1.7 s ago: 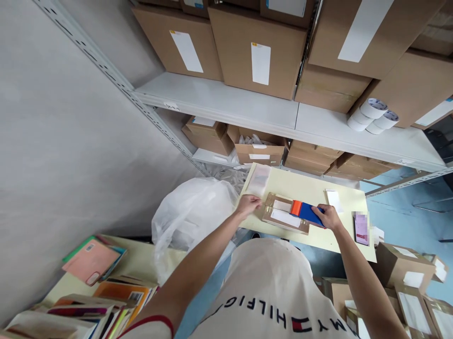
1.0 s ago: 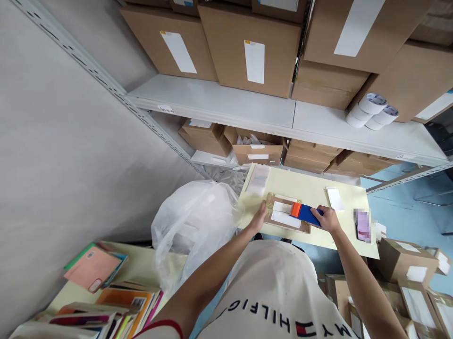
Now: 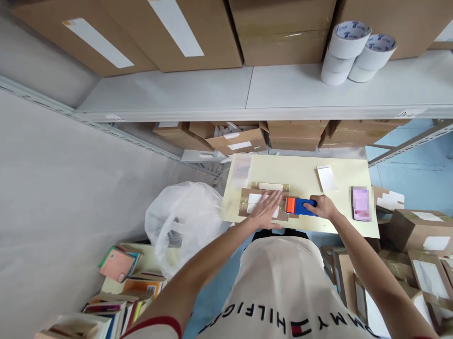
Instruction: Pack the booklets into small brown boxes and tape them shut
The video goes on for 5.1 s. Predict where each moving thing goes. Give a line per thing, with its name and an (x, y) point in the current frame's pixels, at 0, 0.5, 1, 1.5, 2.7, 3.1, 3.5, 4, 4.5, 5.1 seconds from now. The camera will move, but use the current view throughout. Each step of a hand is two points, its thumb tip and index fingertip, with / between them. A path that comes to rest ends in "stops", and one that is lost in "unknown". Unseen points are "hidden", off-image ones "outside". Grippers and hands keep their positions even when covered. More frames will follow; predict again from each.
small brown cardboard box: (263, 204) (265, 204) (264, 204) (269, 207) (263, 208) (266, 204) (265, 212) (267, 204) (262, 199) (281, 197)
blue and orange tape dispenser: (300, 206) (302, 204) (298, 205) (314, 215) (318, 212) stops
left hand: (279, 227)/(279, 195) (288, 222)/(291, 206) (290, 220)/(291, 206) (289, 221)/(291, 205) (243, 197)/(249, 192) (241, 206)/(247, 198) (245, 205)/(248, 196) (258, 204)/(246, 183) (236, 190)/(231, 177) (251, 200)/(254, 190)
right hand: (303, 203)/(310, 207) (306, 203)/(313, 203) (302, 202)/(307, 201) (306, 207)/(314, 208) (285, 196)/(285, 194) (278, 221)/(286, 209) (278, 216)/(286, 203) (279, 205)/(280, 199) (278, 203)/(290, 186) (281, 213)/(305, 197)

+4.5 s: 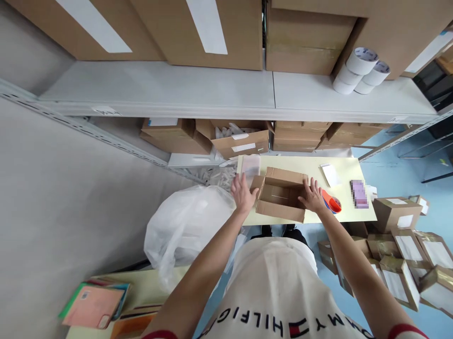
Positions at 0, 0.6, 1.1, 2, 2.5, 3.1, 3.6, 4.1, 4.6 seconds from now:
small brown cardboard box: (281, 195) (295, 191) (294, 193) (293, 194) (296, 193) (294, 192) (293, 187) (295, 186) (296, 191)
blue and orange tape dispenser: (331, 202) (331, 202) (331, 202) (331, 202) (331, 202) (331, 202) (331, 202) (325, 199) (335, 183)
plastic-wrapped booklet pack: (250, 168) (250, 168) (252, 169) (298, 190) (295, 192) (295, 192) hidden hidden hidden
left hand: (257, 188)/(249, 176) (271, 197)/(269, 188) (254, 178)/(244, 173) (286, 186)/(290, 184) unknown
right hand: (297, 197)/(305, 181) (301, 207)/(320, 189) (303, 208)/(320, 191) (305, 206)/(312, 187) (321, 198)/(320, 186) (317, 200)/(308, 196) (310, 187)/(306, 176) (322, 204)/(322, 196) (342, 185)/(335, 182)

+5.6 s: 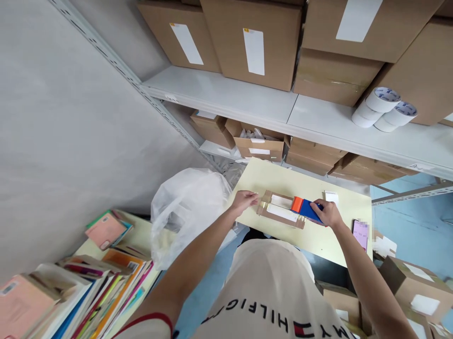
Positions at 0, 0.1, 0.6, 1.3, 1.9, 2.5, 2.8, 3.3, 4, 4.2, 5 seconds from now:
small brown cardboard box: (282, 210) (282, 210) (283, 210) (281, 207) (272, 205) (274, 205) (274, 207) (276, 205) (276, 197) (277, 195) (294, 185)
blue and orange tape dispenser: (307, 210) (304, 210) (304, 210) (319, 217) (305, 215) (323, 231) (321, 235) (321, 239) (317, 238) (318, 235) (326, 216)
left hand: (263, 195)/(260, 198) (261, 197)/(258, 201) (262, 198)/(265, 196) (273, 220)/(279, 191) (292, 229)/(299, 215) (259, 212)/(248, 196) (252, 201)/(256, 197) (258, 195)/(261, 191) (266, 212)/(273, 197) (271, 209)/(282, 200) (320, 204)/(316, 207)
right hand: (310, 202)/(310, 206) (308, 204)/(310, 207) (308, 204)/(309, 207) (323, 214)/(324, 217) (306, 215)/(312, 218) (321, 239)/(322, 229) (306, 237)/(312, 223) (296, 208)/(297, 205) (309, 247)/(317, 240) (311, 244)/(319, 238) (325, 221)/(316, 228)

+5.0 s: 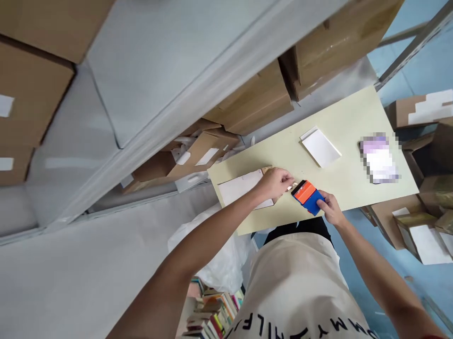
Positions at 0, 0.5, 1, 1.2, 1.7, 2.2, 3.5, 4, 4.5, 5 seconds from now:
small brown cardboard box: (244, 190) (259, 190) (251, 192) (246, 197) (247, 204) (250, 206) (245, 201) (247, 197) (235, 194) (235, 193)
blue and orange tape dispenser: (309, 197) (296, 213) (288, 216) (286, 202) (275, 182) hidden (278, 178) (287, 223) (277, 180) (258, 230)
left hand: (296, 180)/(293, 186) (273, 179)/(272, 183) (268, 207)/(276, 193) (261, 198)/(265, 182) (255, 177)/(251, 172) (245, 179)/(240, 175) (258, 193)/(243, 167) (254, 187)/(235, 166) (250, 190)/(238, 173) (245, 190)/(234, 172)
right hand: (314, 198)/(312, 203) (298, 207)/(299, 223) (290, 209)/(288, 224) (289, 194)/(288, 200) (282, 190)/(274, 169) unknown

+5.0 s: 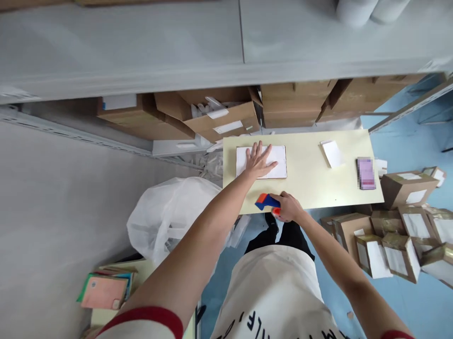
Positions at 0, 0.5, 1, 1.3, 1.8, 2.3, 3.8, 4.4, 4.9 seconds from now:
small brown cardboard box: (261, 162) (257, 166) (257, 166) (257, 166) (257, 166) (257, 166) (262, 163) (271, 172) (280, 182)
blue and orange tape dispenser: (270, 203) (311, 203) (336, 192) (351, 160) (351, 136) (359, 103) (326, 21) stops
left hand: (275, 161)/(268, 145) (254, 223)/(251, 184) (326, 239)/(322, 212) (357, 192)/(334, 162) (363, 145)/(331, 140) (363, 106)/(330, 107) (246, 142)/(241, 138) (250, 182)/(245, 174) (260, 181)/(259, 178)
right hand: (281, 210)/(273, 196) (328, 215)/(316, 184) (331, 208)/(359, 182) (345, 187)/(349, 168) (341, 172)/(332, 166) (359, 143)/(373, 116) (312, 151)/(313, 137) (286, 189)/(290, 178) (302, 179)/(300, 178)

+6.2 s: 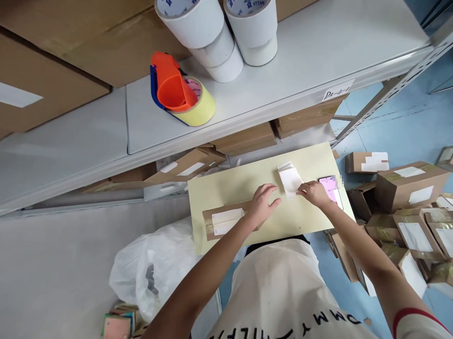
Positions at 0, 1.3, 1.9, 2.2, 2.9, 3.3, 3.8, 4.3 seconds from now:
white shipping label: (291, 181) (254, 185) (237, 232) (188, 297) outside outside outside (167, 315)
left hand: (279, 198)/(280, 188) (261, 176)/(263, 181) (220, 226)/(234, 213) (200, 296)/(209, 276) outside outside (208, 337)/(220, 325) (194, 300)/(201, 301)
right hand: (296, 190)/(299, 192) (285, 187)/(279, 180) (252, 223)/(262, 191) (222, 274)/(236, 252) outside/(178, 333) outside/(189, 326) (218, 327)/(220, 313) (203, 294)/(212, 285)

